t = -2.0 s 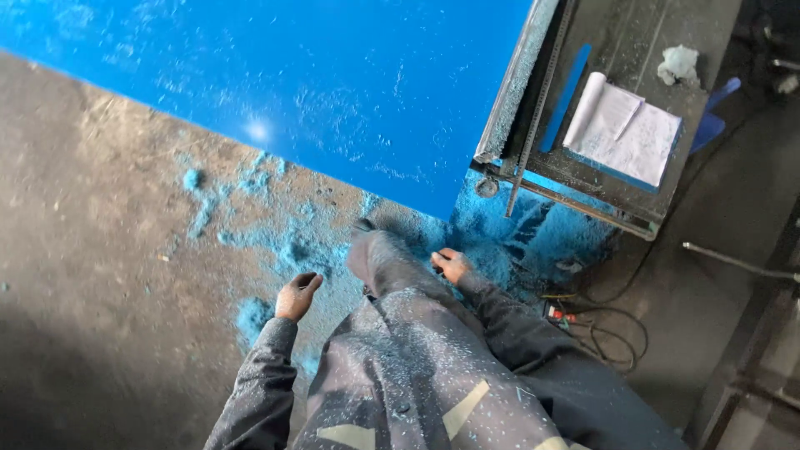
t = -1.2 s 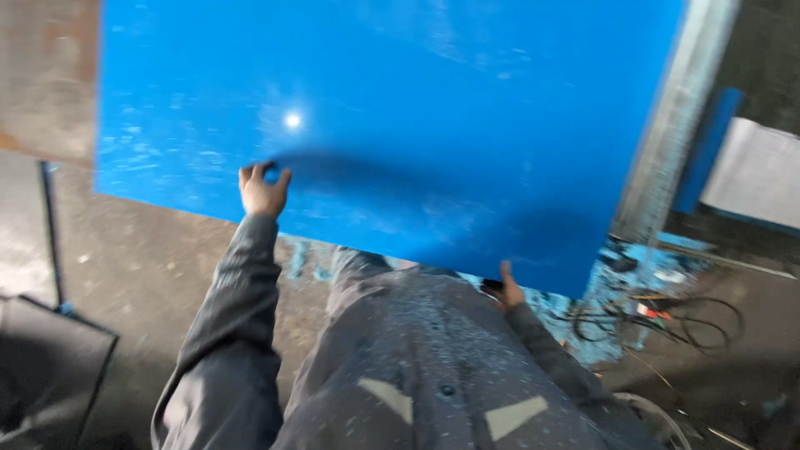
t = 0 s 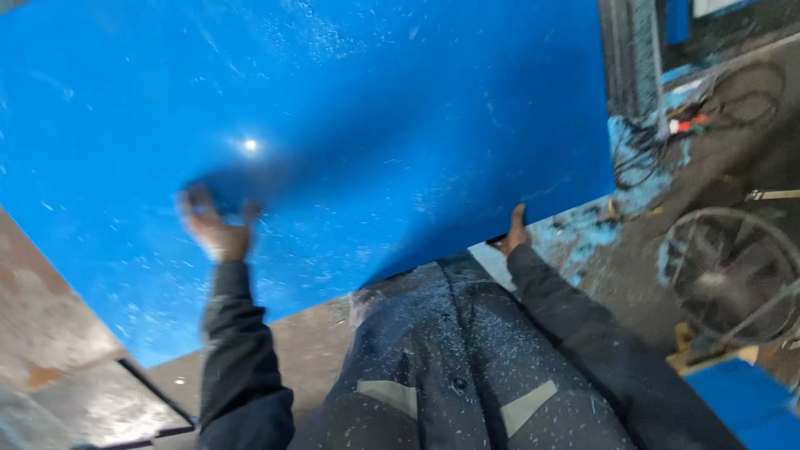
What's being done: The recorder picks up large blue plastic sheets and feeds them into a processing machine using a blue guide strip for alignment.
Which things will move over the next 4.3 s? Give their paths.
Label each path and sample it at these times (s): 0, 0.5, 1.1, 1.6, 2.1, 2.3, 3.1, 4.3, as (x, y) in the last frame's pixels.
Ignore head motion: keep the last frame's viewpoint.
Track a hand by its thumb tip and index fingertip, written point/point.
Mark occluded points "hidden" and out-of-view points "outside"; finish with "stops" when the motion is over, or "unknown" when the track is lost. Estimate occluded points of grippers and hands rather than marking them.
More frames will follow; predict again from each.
large blue plastic sheet: (306, 131) (297, 147) (303, 149) (296, 152) (291, 142) (295, 139) (290, 134) (291, 126)
left hand: (261, 212)/(200, 191) (360, 302)/(343, 253) (351, 298)/(336, 244) (354, 303)/(340, 246) (353, 296)/(340, 239) (363, 276)/(347, 231) (377, 255)/(386, 216) (383, 259)/(384, 206)
right hand: (521, 205)/(507, 212) (520, 202)/(517, 203) (515, 197)/(518, 200) (517, 201)/(517, 204) (530, 222)/(544, 219) (565, 198)/(573, 164) (600, 148)/(568, 129) (580, 153)/(569, 113)

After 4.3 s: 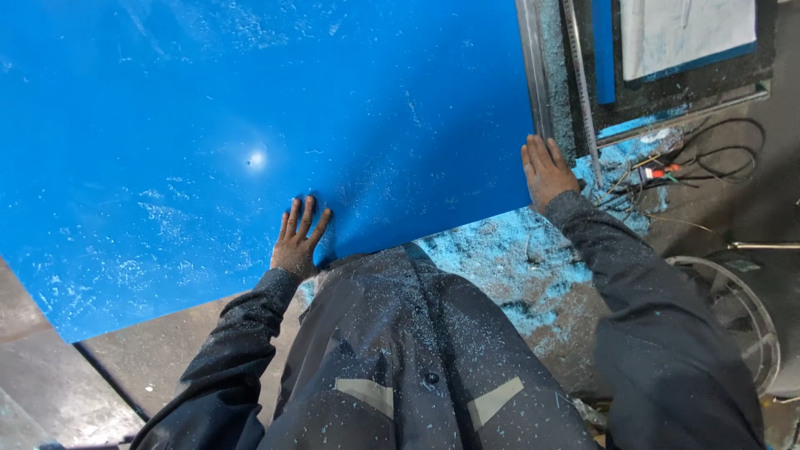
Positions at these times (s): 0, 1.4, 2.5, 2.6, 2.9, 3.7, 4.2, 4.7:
large blue plastic sheet: (256, 119) (283, 133) (275, 137) (274, 139) (269, 144) (242, 127) (259, 118) (257, 110)
blue plastic guide strip: (604, 45) (556, 175) (543, 222) (541, 224) (534, 220) (523, 205) (529, 195) (525, 183)
left hand: (325, 265)/(330, 213) (316, 252)/(311, 181) (316, 235)/(286, 167) (317, 234)/(285, 166) (322, 213)/(289, 164) (319, 218)/(286, 151) (316, 210)/(281, 140) (306, 201)/(268, 131)
right hand: (533, 188)/(524, 147) (572, 206)/(582, 200) (541, 238)/(563, 228) (539, 236)/(564, 225) (538, 232)/(564, 220) (536, 222)/(562, 209) (538, 213)/(562, 206) (532, 201)/(560, 189)

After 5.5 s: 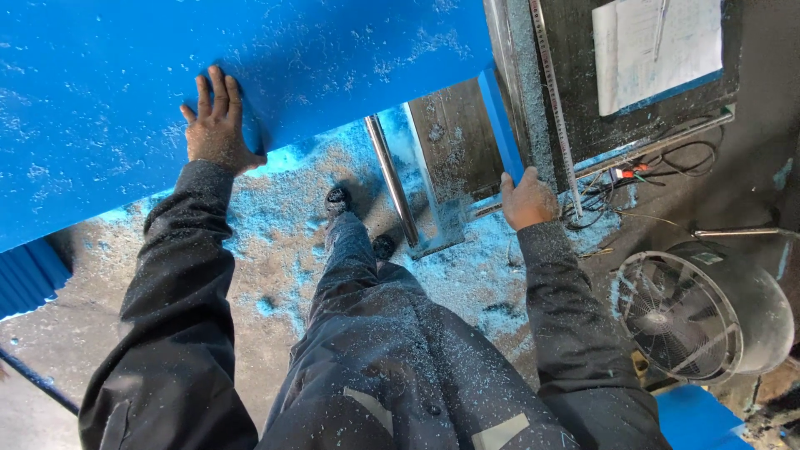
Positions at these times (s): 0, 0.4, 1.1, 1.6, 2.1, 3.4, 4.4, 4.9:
large blue plastic sheet: (219, 60) (213, 47) (211, 33) (179, 40) (182, 43) outside outside outside
blue plastic guide strip: (501, 126) (499, 114) (498, 92) (489, 84) (483, 78) (472, 118) (169, 17) outside
left hand: (267, 163)/(230, 77) (261, 150)/(223, 63) (253, 136)/(212, 41) (247, 130)/(200, 34) (236, 120)/(189, 22) (211, 77)/outside (33, 65)/(19, 59) outside
right hand: (508, 180)/(536, 170) (504, 168)/(529, 163) (503, 149)/(529, 143) (500, 140)/(524, 141) (495, 136)/(516, 139) (462, 179)/(461, 191) (252, 103)/(277, 94) (184, 90)/(216, 88)

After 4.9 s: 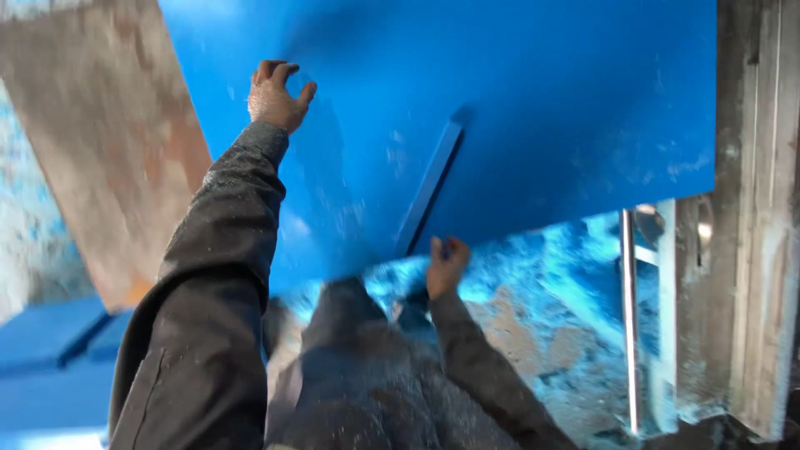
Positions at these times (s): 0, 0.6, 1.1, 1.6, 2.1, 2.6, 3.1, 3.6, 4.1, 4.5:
large blue plastic sheet: (438, 100) (382, 88) (391, 89) (385, 90) (388, 115) (402, 136) (417, 150) (433, 151) (454, 163) (458, 169)
left hand: (314, 89)/(296, 71) outside (276, 56)/(259, 13) (280, 265)/(263, 233) (270, 247)/(240, 228) (281, 284)/(252, 301) (301, 271)/(311, 259) (311, 283)/(321, 274) (325, 284)/(330, 278) (310, 268)/(271, 281)
right hand: (434, 242)/(451, 239) (472, 239)/(464, 247) (470, 229)/(464, 225) (463, 218)/(453, 207) (449, 221)/(443, 211) (449, 253)/(439, 242) (488, 260)/(478, 251) (565, 265)/(552, 262) (567, 280)/(549, 277) (576, 295)/(556, 294)

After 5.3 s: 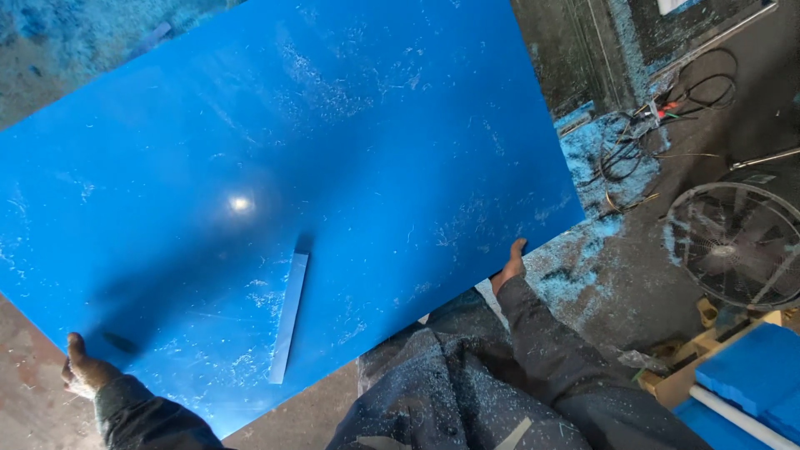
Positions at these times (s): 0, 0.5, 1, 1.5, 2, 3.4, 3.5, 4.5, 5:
large blue plastic sheet: (281, 194) (286, 193) (298, 183) (298, 181) (297, 186) (311, 167) (321, 171) (357, 200) (357, 199)
blue plastic guide strip: (289, 318) (289, 318) (289, 318) (289, 318) (289, 318) (489, 126) (505, 110) (587, 122) (587, 122)
left hand: (73, 339)/(75, 346) (80, 332)/(95, 336) (77, 321)/(89, 321) (82, 320)/(97, 325) (87, 325)/(95, 330) (388, 277)/(347, 239) (405, 280)/(370, 235) (451, 285)/(432, 231) (450, 285)/(432, 230)
right hand: (523, 236)/(505, 238) (527, 236)/(507, 237) (531, 241)/(517, 246) (534, 233)/(519, 238) (515, 237)/(499, 244) (473, 153)/(502, 128) (486, 142)/(513, 118) (588, 176)/(564, 148) (588, 176)/(567, 148)

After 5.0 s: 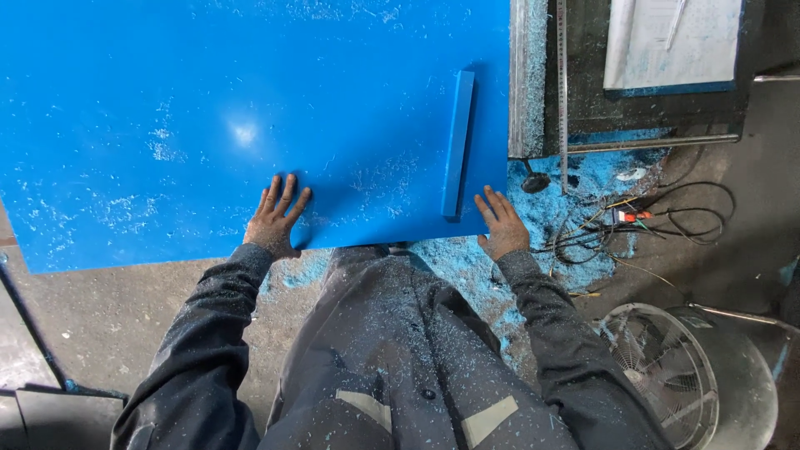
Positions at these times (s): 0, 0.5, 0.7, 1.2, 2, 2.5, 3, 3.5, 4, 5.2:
large blue plastic sheet: (250, 110) (252, 105) (252, 103) (250, 97) (248, 86) (254, 81) (268, 85) (276, 86) (252, 79) (218, 41)
blue plastic guide strip: (458, 144) (458, 144) (458, 144) (458, 144) (458, 144) (456, 63) (463, 186) (501, 214) (493, 205) (477, 177)
left hand: (299, 256)/(310, 191) (302, 252)/(312, 186) (302, 250)/(312, 183) (303, 243)/(310, 174) (340, 209)/(331, 144) (347, 202)/(347, 128) (342, 189)/(340, 110) (337, 182)/(336, 101) (333, 177)/(328, 93) (318, 154)/(314, 60)
right hand: (482, 236)/(475, 196) (485, 231)/(477, 192) (487, 226)/(478, 190) (497, 212)/(480, 179) (488, 185)/(477, 149) (427, 136)/(461, 115) (469, 230)/(463, 237) (490, 244)/(481, 257) (490, 239)/(485, 250) (488, 212)/(485, 228)

